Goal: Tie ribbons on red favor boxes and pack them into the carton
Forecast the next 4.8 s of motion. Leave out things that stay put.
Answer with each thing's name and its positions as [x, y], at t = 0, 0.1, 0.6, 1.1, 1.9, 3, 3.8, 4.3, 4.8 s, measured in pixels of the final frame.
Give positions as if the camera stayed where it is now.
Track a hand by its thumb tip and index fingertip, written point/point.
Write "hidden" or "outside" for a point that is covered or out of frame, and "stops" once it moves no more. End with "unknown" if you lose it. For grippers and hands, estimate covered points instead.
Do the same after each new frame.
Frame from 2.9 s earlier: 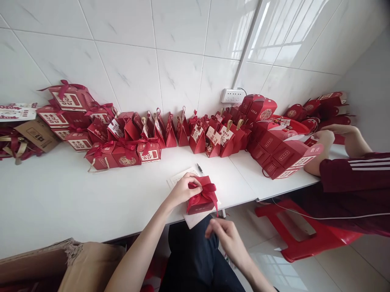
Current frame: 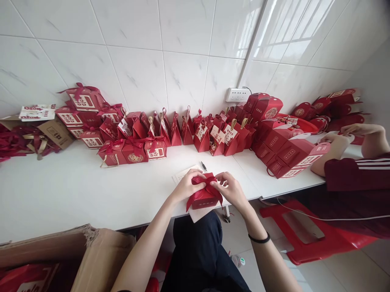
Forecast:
red petal-top favor box with ribbon bow: [204, 192] [204, 192] [205, 191] [205, 191] [205, 191] [225, 193] [251, 194] [215, 215] [172, 258]
left hand: [205, 184]/[205, 178] [200, 178]/[195, 170] [195, 178]/[192, 186] [192, 179]/[192, 188] [197, 181]/[196, 184] [229, 226]/[242, 225] [259, 236]/[268, 232] outside/[239, 278] outside
right hand: [213, 181]/[217, 183] [211, 180]/[216, 186] [212, 175]/[216, 184] [216, 179]/[222, 188] [209, 202]/[211, 170] [228, 211]/[253, 170] [244, 212]/[286, 167] [219, 220]/[230, 170] [185, 256]/[192, 191]

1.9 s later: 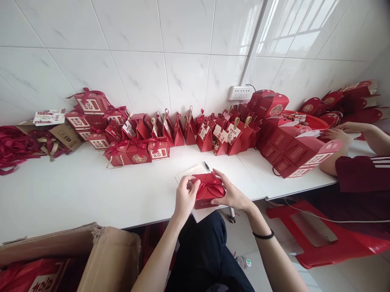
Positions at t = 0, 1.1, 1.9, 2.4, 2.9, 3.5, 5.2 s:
red petal-top favor box with ribbon bow: [207, 191] [220, 188] [238, 186] [209, 201] [173, 229] [183, 226] [176, 239]
left hand: [199, 180]/[198, 183] [228, 226]/[241, 225] [258, 237]/[267, 233] outside/[234, 279] outside [125, 249]/[139, 237] outside/[117, 246]
right hand: [211, 202]/[213, 170] [228, 210]/[254, 169] [244, 211]/[288, 165] [219, 219]/[230, 169] [185, 254]/[190, 191] [192, 257]/[210, 190] [192, 269]/[201, 195]

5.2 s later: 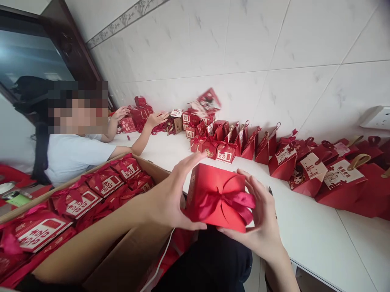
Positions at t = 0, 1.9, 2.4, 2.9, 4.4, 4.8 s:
red petal-top favor box with ribbon bow: [218, 199] [121, 182] [142, 179] hidden hidden hidden
red favor pouch with cartoon couple: hidden hidden [277, 187] [280, 183] outside outside
clear pen with black grip: hidden hidden [316, 196] [316, 196] [302, 197] [275, 191]
left hand: [205, 230]/[203, 162] [109, 185]/[94, 179] [143, 173]/[134, 162] unknown

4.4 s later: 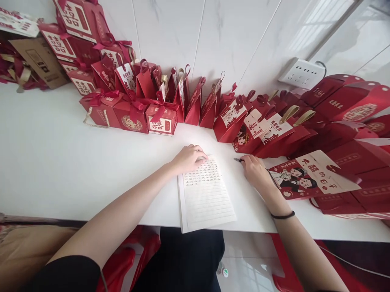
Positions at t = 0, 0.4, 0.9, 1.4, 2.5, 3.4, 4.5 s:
red favor pouch with cartoon couple: [303, 177] [303, 177] [303, 177] [303, 177] [303, 177] [297, 171] [273, 158]
clear pen with black grip: [244, 161] [228, 172] [219, 158] [219, 162] [226, 152] [244, 176] [244, 176]
lined notebook: [204, 195] [205, 187] [203, 193] stops
left hand: [204, 161]/[207, 161] [200, 155]/[204, 156] [201, 155]/[204, 154] [202, 155]/[204, 154] [199, 155]/[202, 155] [192, 148]/[196, 153] [191, 156]/[196, 157]
right hand: [245, 162]/[241, 161] [225, 157]/[220, 155] [206, 161]/[212, 169] [205, 169]/[211, 177] [227, 148]/[228, 148] [294, 176]/[304, 181] [163, 126]/[166, 100]

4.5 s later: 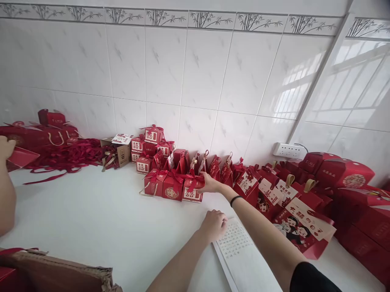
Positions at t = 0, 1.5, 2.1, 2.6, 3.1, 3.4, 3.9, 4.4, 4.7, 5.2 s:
red double-happiness favor box with ribbon: [193, 188] [236, 211] stops
left hand: [223, 223]/[228, 224] [231, 208]/[226, 200] [211, 195]/[212, 183] [237, 212]/[236, 206] [236, 214]/[233, 213] [236, 210]/[233, 212] stops
right hand: [197, 193]/[198, 172] [242, 267]/[233, 239] [238, 230]/[230, 228] [241, 232]/[231, 231] [240, 232]/[231, 236] [234, 235]/[230, 241] [251, 219]/[252, 226] [244, 240]/[249, 250] [247, 239]/[251, 251] [257, 245]/[263, 256]

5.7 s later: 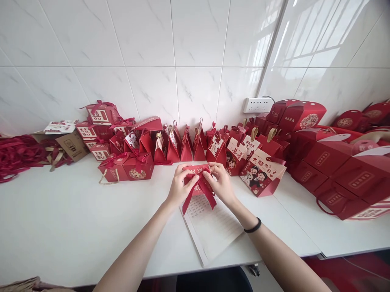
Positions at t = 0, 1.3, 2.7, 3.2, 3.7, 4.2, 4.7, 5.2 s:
left hand: [197, 175]/[195, 179] [189, 174]/[188, 179] [185, 171]/[184, 176] [187, 169]/[185, 174] [197, 175]/[190, 164] [198, 177]/[190, 166] [197, 177]/[190, 166] [197, 176]/[192, 174]
right hand: [204, 171]/[208, 177] [209, 169]/[212, 175] [212, 169]/[214, 176] [193, 196]/[187, 190] [196, 196]/[191, 200] [195, 198]/[192, 202] [190, 206]/[190, 210] [206, 173]/[210, 175]

